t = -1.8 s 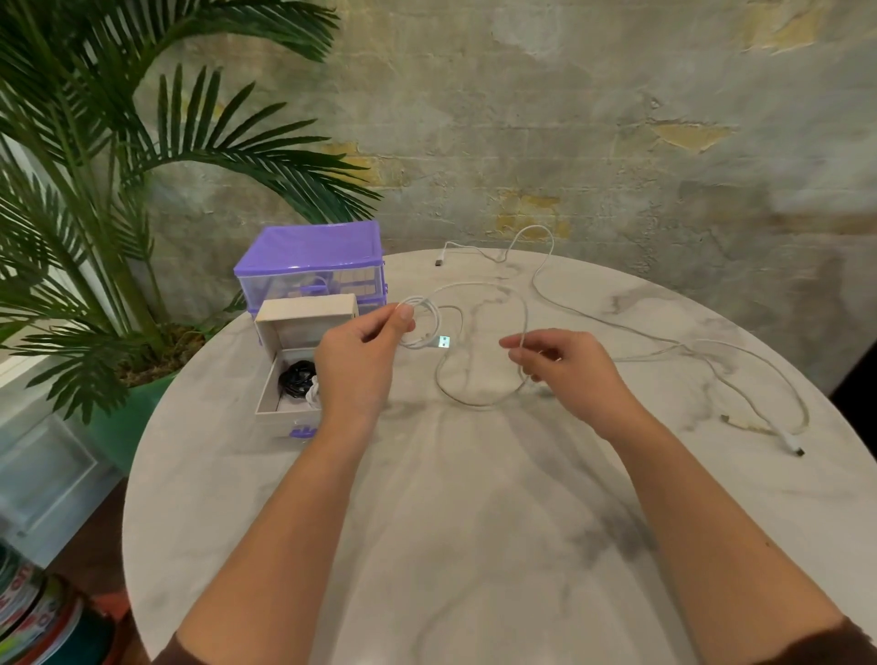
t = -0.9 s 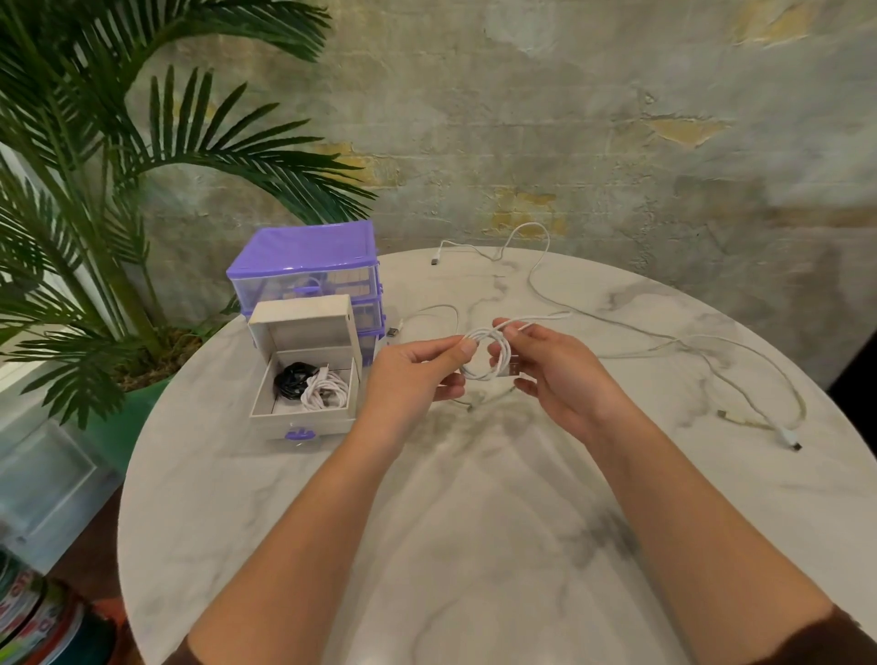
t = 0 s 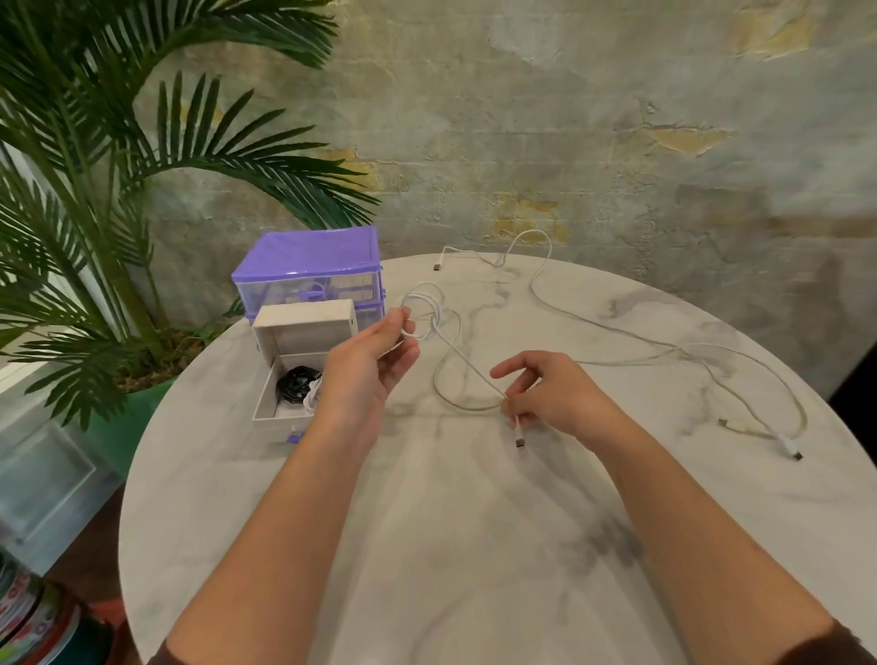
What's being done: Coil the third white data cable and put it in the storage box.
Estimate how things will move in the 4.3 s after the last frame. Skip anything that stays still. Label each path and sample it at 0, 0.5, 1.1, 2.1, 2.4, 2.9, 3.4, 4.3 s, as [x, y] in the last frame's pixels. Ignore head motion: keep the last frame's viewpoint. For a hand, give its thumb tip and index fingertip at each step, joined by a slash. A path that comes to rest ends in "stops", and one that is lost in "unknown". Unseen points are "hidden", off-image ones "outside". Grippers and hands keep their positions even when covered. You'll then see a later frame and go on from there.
white data cable: [430, 318] [415, 313] [439, 334] [434, 343] [418, 323] [470, 355] [477, 354] [421, 312]
left hand: [402, 314]/[412, 314] [390, 308]/[401, 312] [421, 312]/[422, 339] [429, 312]/[442, 324] [398, 301]/[413, 316] [455, 334]/[468, 339] [462, 338]/[475, 337] [391, 306]/[404, 305]
right hand: [512, 411]/[495, 382] [490, 421]/[477, 393] [473, 346]/[469, 363] [485, 335]/[465, 347] [486, 362]/[464, 370] [526, 318]/[508, 321] [505, 328]/[479, 336] [508, 425]/[486, 404]

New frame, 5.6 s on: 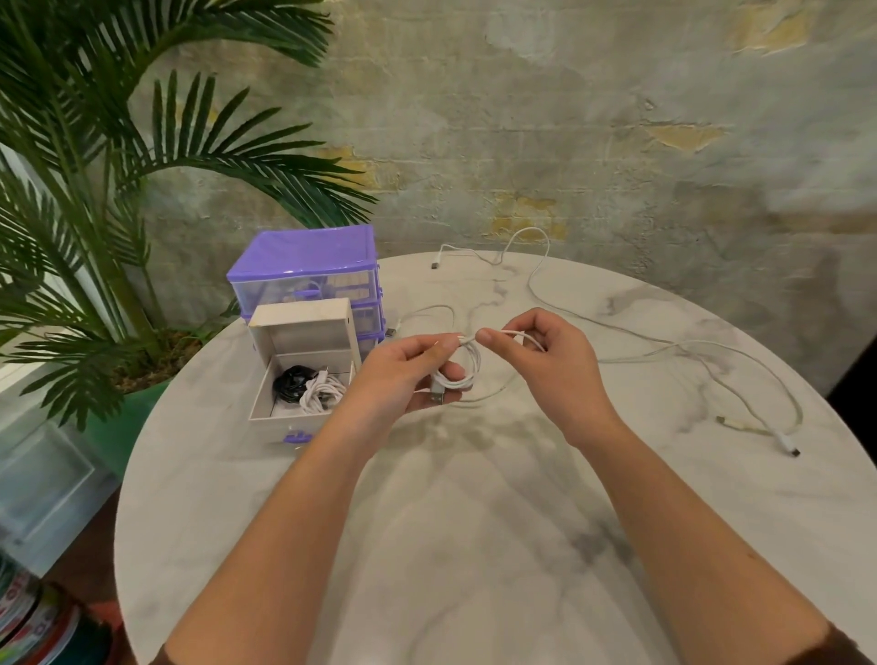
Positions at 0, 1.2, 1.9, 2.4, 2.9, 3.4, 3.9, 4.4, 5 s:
white data cable: [459, 363] [467, 356] [442, 333] [440, 330] [439, 344] [449, 352] [446, 355] [461, 358] [465, 349]
left hand: [454, 336]/[466, 340] [450, 342]/[459, 338] [420, 326]/[431, 329] [418, 326]/[430, 324] [424, 325]/[433, 334] [437, 336]/[447, 325] [435, 335]/[438, 329] [447, 341]/[453, 330] [446, 337]/[450, 326]
right hand: [481, 327]/[504, 341] [498, 337]/[477, 341] [460, 382]/[466, 363] [469, 404]/[469, 398] [470, 348]/[460, 359] [488, 337]/[472, 337] [484, 355]/[469, 347] [489, 344]/[476, 336] [465, 354]/[468, 339]

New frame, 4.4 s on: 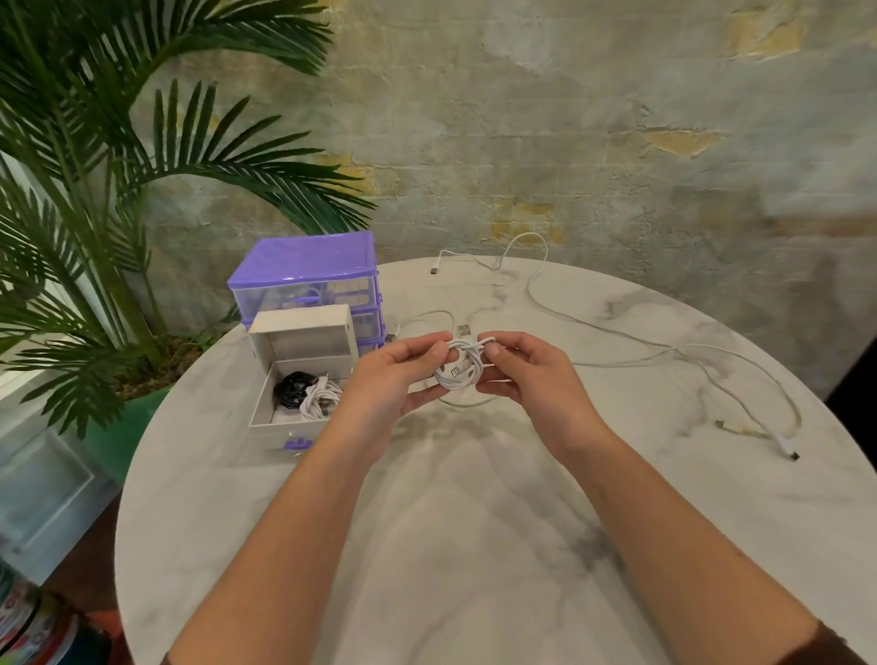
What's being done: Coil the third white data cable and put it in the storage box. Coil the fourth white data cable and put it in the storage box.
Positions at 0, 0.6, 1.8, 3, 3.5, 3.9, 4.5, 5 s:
white data cable: [460, 363] [464, 354] [455, 355] [429, 347] [333, 370] [290, 389] [287, 404] [287, 405]
left hand: [446, 347]/[452, 335] [445, 343]/[449, 332] [440, 342]/[451, 324] [412, 331]/[421, 326] [310, 351]/[317, 349] [250, 391]/[254, 376] [245, 394]/[261, 375] [252, 389]/[255, 375]
right hand: [488, 349]/[475, 341] [464, 360]/[467, 344] [469, 364]/[462, 355] [445, 355]/[446, 343] [349, 360]/[351, 359] [309, 370]/[302, 378] [296, 388]/[291, 385] [309, 382]/[306, 370]

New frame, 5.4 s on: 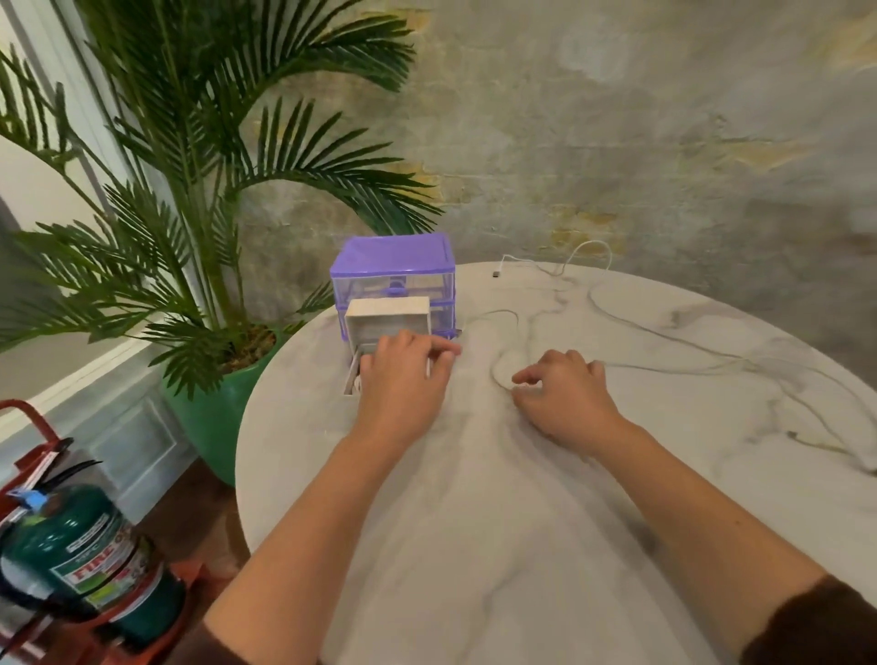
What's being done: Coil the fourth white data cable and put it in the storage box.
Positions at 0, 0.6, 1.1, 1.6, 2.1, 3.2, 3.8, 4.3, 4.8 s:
off-white data cable: [644, 369] [671, 364] [594, 325] [588, 330] [548, 385] [550, 391] [513, 353] [560, 389] [560, 369]
left hand: [448, 347]/[457, 347] [528, 334]/[519, 329] [564, 305]/[553, 323] [583, 271]/[568, 300] [575, 308]/[555, 327] [511, 265]/[515, 302] [480, 274]/[512, 263] [531, 318]/[561, 337] [542, 313]/[540, 353]
right hand: [519, 381]/[512, 375] [576, 356]/[577, 363] [613, 331]/[597, 328] [588, 343]/[579, 344] [568, 330]/[565, 328] [570, 322]/[576, 313] [526, 366]/[531, 392] [568, 308]/[563, 320] [587, 295]/[606, 312]

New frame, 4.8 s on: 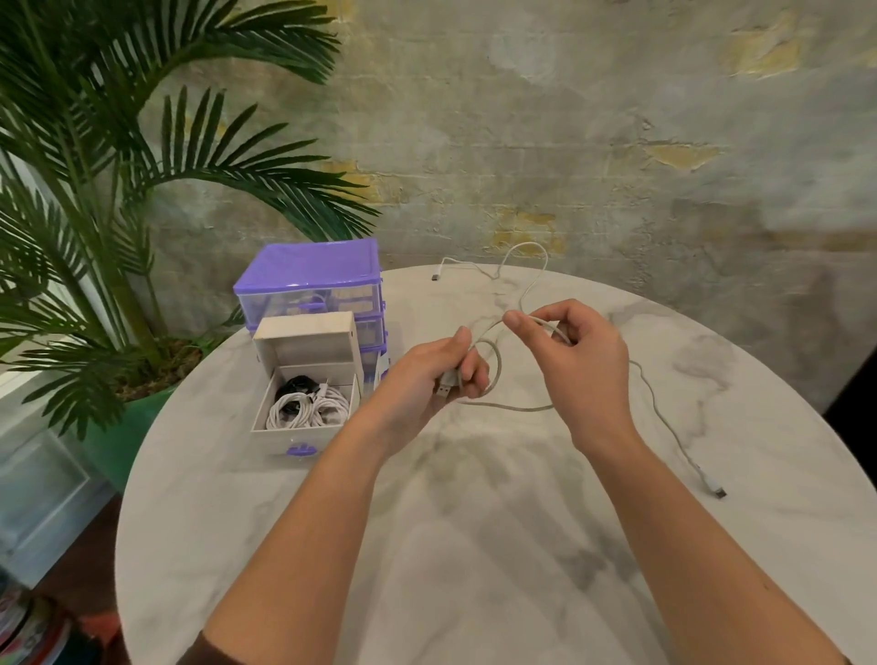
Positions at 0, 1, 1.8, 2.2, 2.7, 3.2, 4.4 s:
off-white data cable: [493, 384] [476, 324] [458, 386] [484, 386] [489, 359] [524, 337] [547, 342]
long kinked white data cable: [637, 367] [637, 367] [637, 367] [637, 367] [511, 347] [526, 352] [538, 345]
left hand: [467, 329]/[465, 375] [405, 300]/[434, 304] [437, 311]/[469, 314] [470, 343]/[493, 365] [435, 320]/[432, 354] [430, 324]/[438, 360] [435, 327]/[444, 360]
right hand: [512, 309]/[533, 325] [498, 344]/[479, 378] [473, 411]/[456, 400] [506, 332]/[521, 333] [495, 411]/[496, 409] [571, 383]/[568, 377] [598, 354]/[597, 352]

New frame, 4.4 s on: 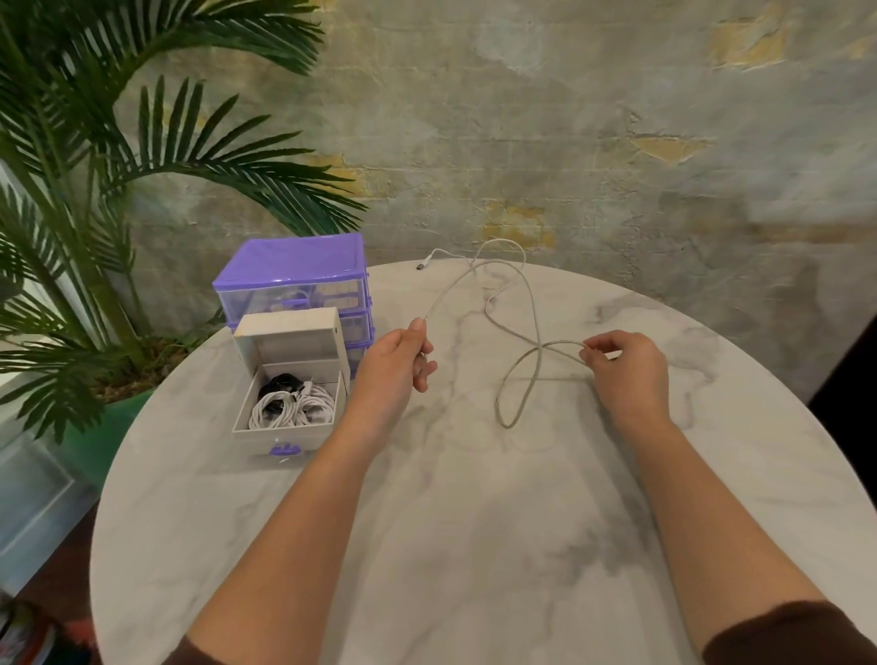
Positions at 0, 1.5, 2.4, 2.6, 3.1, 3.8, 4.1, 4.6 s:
off-white data cable: [534, 336] [414, 362] [451, 357] [443, 358] [440, 356] [440, 351] [455, 363] [452, 342]
left hand: [421, 322]/[430, 355] [364, 297]/[398, 292] [440, 321]/[414, 357] [423, 319]/[399, 352] [412, 312]/[414, 340] [423, 312]/[439, 343] [414, 327]/[424, 313] [452, 324]/[446, 305]
right hand: [587, 347]/[585, 346] [441, 384]/[437, 417] [472, 327]/[479, 335] [460, 334]/[462, 337] [446, 352]/[435, 370] [462, 344]/[452, 353] [474, 351]/[483, 380] [474, 340]/[461, 355]

